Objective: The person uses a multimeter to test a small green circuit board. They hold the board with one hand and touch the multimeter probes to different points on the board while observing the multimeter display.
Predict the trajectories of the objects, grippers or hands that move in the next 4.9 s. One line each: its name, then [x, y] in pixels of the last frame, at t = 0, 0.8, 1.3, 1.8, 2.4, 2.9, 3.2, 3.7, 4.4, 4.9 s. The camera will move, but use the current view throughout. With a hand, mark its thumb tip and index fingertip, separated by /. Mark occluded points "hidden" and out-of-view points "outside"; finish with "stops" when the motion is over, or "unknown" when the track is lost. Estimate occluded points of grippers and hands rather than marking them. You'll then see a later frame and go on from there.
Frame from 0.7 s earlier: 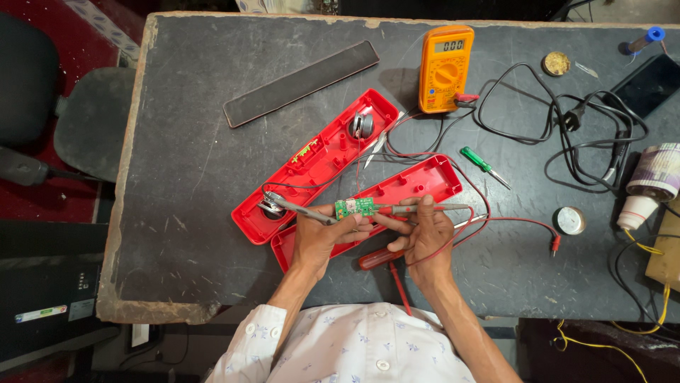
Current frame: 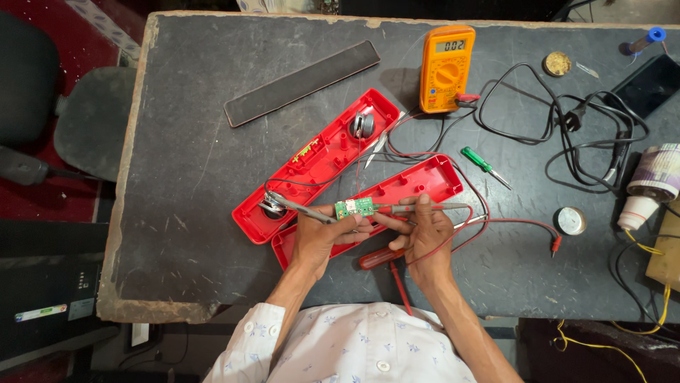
grey multimeter probe with black lead: [305, 211] [307, 208] [304, 206] [303, 205] [304, 201] [304, 197] stops

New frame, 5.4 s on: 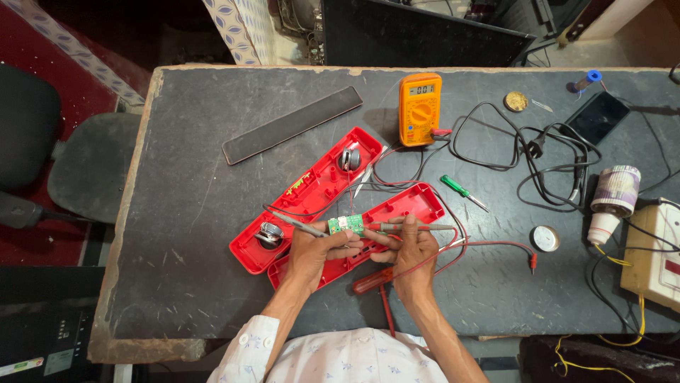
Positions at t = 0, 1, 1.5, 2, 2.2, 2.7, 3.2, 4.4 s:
small green circuit board: [345, 224] [345, 225] [346, 225] [345, 225] [345, 225] [341, 226] [340, 226] [395, 232]
grey multimeter probe with black lead: [301, 226] [300, 227] [300, 225] [299, 225] [299, 226] [295, 227] [295, 226] [354, 232]
left hand: [348, 232]/[353, 229] [349, 232]/[352, 231] [349, 232]/[352, 231] [347, 232]/[352, 231] [347, 232]/[351, 229] [343, 234]/[349, 231] [343, 234]/[347, 232] [348, 252]/[332, 230]
right hand: [413, 216]/[391, 222] [410, 217]/[390, 223] [410, 216]/[389, 223] [412, 218]/[390, 223] [413, 218]/[392, 224] [409, 221]/[387, 225] [408, 222]/[385, 227] [448, 248]/[435, 221]

